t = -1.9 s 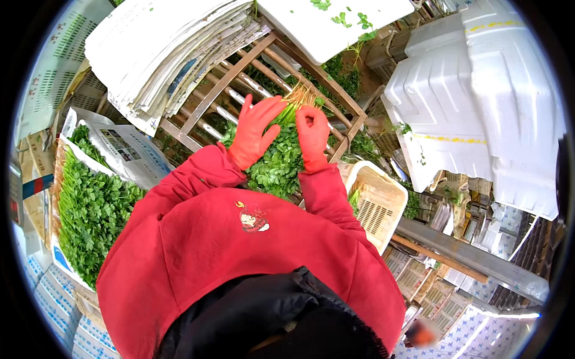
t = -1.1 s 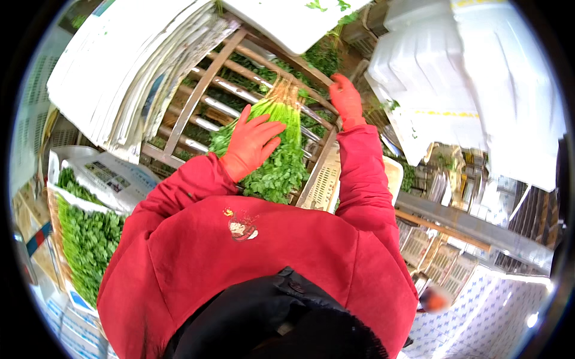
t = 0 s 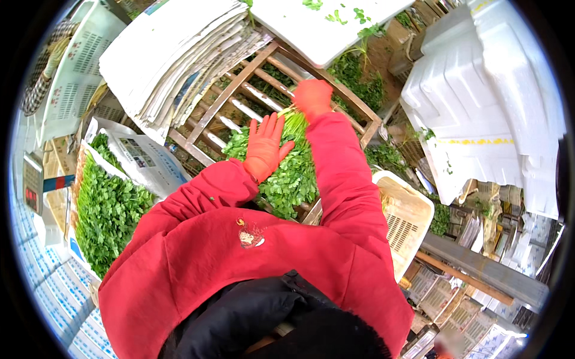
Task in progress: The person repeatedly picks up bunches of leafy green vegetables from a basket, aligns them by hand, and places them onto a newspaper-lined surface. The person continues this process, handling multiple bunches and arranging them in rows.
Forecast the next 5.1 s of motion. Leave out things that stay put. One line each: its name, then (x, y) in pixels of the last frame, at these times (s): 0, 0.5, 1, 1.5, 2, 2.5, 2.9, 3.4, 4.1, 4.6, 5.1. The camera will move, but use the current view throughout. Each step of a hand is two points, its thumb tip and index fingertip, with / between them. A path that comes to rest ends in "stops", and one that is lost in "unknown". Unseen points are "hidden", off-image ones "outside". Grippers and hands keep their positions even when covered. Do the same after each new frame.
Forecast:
bunch of cilantro with roots: (287, 157) (277, 171) (75, 281) (95, 276) (90, 258) hidden hidden hidden hidden hidden hidden
bunch of cilantro with roots: hidden hidden hidden hidden hidden hidden (294, 306) (294, 306) (300, 315) (303, 305) (314, 298)
left hand: (289, 143)/(281, 116) (281, 167)/(271, 142) (74, 285)/(61, 280) (93, 271)/(83, 271) (93, 261)/(83, 255) (104, 274)/(97, 263) (245, 334)/(261, 333) (259, 337)/(272, 334) (307, 347)/(316, 349) (314, 338)/(320, 339) (324, 336)/(328, 335)
right hand: (301, 94)/(305, 94) (290, 157)/(299, 140) (71, 278)/(59, 258) (94, 281)/(84, 276) (87, 268)/(80, 261) (141, 286)/(151, 281) (258, 335)/(253, 332) (283, 333)/(297, 341) (298, 354)/(303, 358) (305, 345)/(303, 342) (303, 330)/(313, 335)

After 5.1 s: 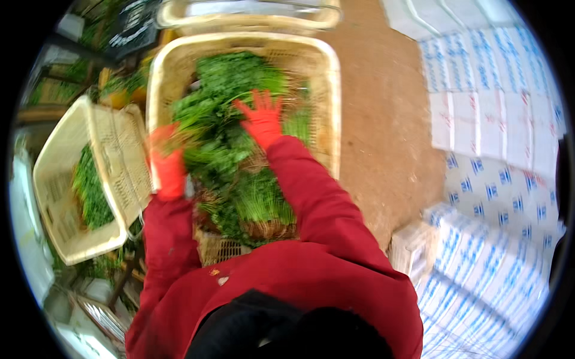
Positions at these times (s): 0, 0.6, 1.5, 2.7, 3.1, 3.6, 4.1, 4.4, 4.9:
bunch of cilantro with roots: (205, 121) (124, 261) (162, 316) (149, 295) (141, 286) (140, 291) (137, 277) stops
left hand: (175, 136)/(169, 128) (117, 330)/(107, 320) outside (137, 356)/outside (132, 345)/(127, 346) (132, 342)/(127, 339) (124, 339)/(121, 340) (125, 339)/(122, 338) (124, 340)/(124, 337)
right hand: (242, 122)/(235, 99) (158, 197)/(149, 140) outside (120, 338)/(116, 330) (121, 343)/(121, 338) (105, 351)/(112, 353) (114, 335)/(111, 327) (111, 340)/(108, 335) (112, 342)/(109, 336)

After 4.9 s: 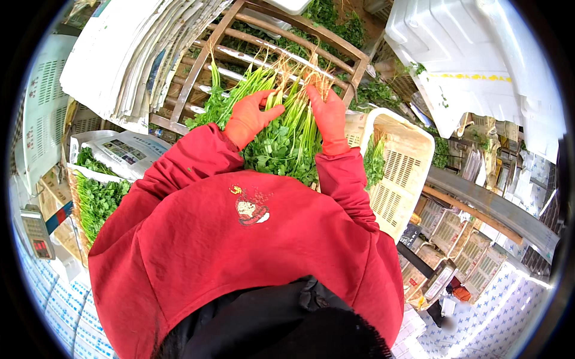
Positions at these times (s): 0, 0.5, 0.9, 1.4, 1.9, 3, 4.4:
bunch of cilantro with roots: (284, 127) (285, 136) (292, 133) (291, 131) (290, 128) (275, 123) (289, 142)
left hand: (282, 109)/(275, 94) (294, 122)/(292, 107) (282, 106)/(283, 90) (281, 97)/(282, 83) (289, 97)/(294, 85) (268, 90)/(265, 72) (246, 79)/(257, 75)
right hand: (307, 88)/(309, 82) (286, 99)/(295, 90) (314, 90)/(314, 92) (311, 83)/(309, 83) (297, 72)/(301, 63) (290, 68)/(284, 71) (303, 97)/(300, 96)

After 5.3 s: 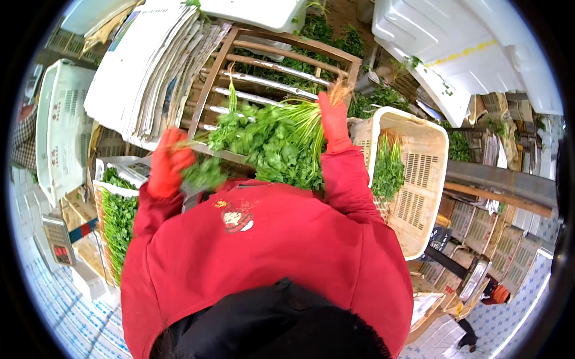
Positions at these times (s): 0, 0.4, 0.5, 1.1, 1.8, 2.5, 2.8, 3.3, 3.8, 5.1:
bunch of cilantro with roots: (289, 139) (283, 136) (284, 142) (283, 144) (273, 135) (267, 136) (271, 133) (283, 133) (268, 170) (174, 343)
cilantro sprig: (199, 167) (268, 50) (349, 24) hidden hidden hidden hidden hidden hidden hidden
left hand: (171, 129)/(176, 143) (192, 31)/(230, 17) (223, 63)/(227, 56) (252, 124)/(256, 110) (271, 102)/(257, 74) (263, 122)/(250, 101) (258, 126)/(248, 99) (274, 127)/(259, 102) (271, 179)/(240, 146) (172, 349)/(166, 338)
right hand: (318, 95)/(315, 98) (307, 89)/(305, 92) (312, 98)/(310, 103) (288, 96)/(289, 99) (277, 70)/(287, 68) (283, 112)/(295, 113) (292, 112)/(301, 116) (304, 107)/(311, 103) (279, 171)/(279, 141) (166, 345)/(151, 343)

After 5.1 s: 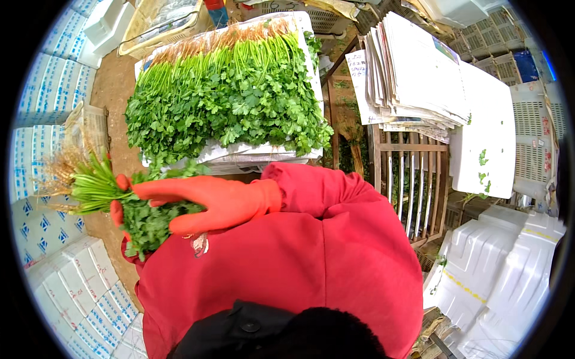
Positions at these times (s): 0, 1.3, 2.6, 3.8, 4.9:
bunch of cilantro with roots: (126, 199) (252, 83) (252, 76) stops
small bunch of cilantro: hidden hidden hidden (344, 115) (408, 205)
left hand: (112, 202)/(123, 180) (243, 54)/(269, 57) (232, 50)/(249, 44) (248, 42)/(271, 50) (253, 70)/(261, 56)
right hand: (179, 225)/(143, 186) (277, 58)/(289, 58) (274, 55)/(280, 44) (376, 97)/(372, 87) (445, 199)/(449, 202)

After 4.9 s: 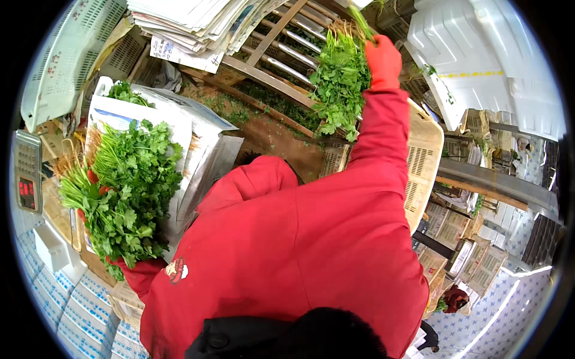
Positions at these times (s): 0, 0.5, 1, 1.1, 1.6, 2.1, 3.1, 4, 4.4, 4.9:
bunch of cilantro with roots: (121, 193) (130, 195) (202, 104) (184, 108) (142, 150) (141, 153) (134, 137) stops
small bunch of cilantro: (341, 81) (343, 73) (343, 73) (343, 73) (343, 73) (343, 73) (343, 73) (343, 73) (353, 69) (337, 38)
left hand: (111, 200)/(108, 177) (126, 203)/(121, 181) (149, 181)/(142, 166) (145, 178)/(136, 167) (137, 209)/(130, 200) (150, 177)/(135, 162) (150, 222)/(123, 198) (239, 127)/(244, 107) (328, 68)/(309, 56) (281, 44)/(267, 27)
right hand: (363, 41)/(371, 38) (150, 243)/(118, 159) (180, 118)/(171, 116) (160, 115)/(152, 121) (122, 148)/(114, 124) (134, 134)/(131, 115) (137, 104)/(135, 99) (283, 78)/(276, 69) (354, 73)/(358, 77) (376, 66)/(365, 67)

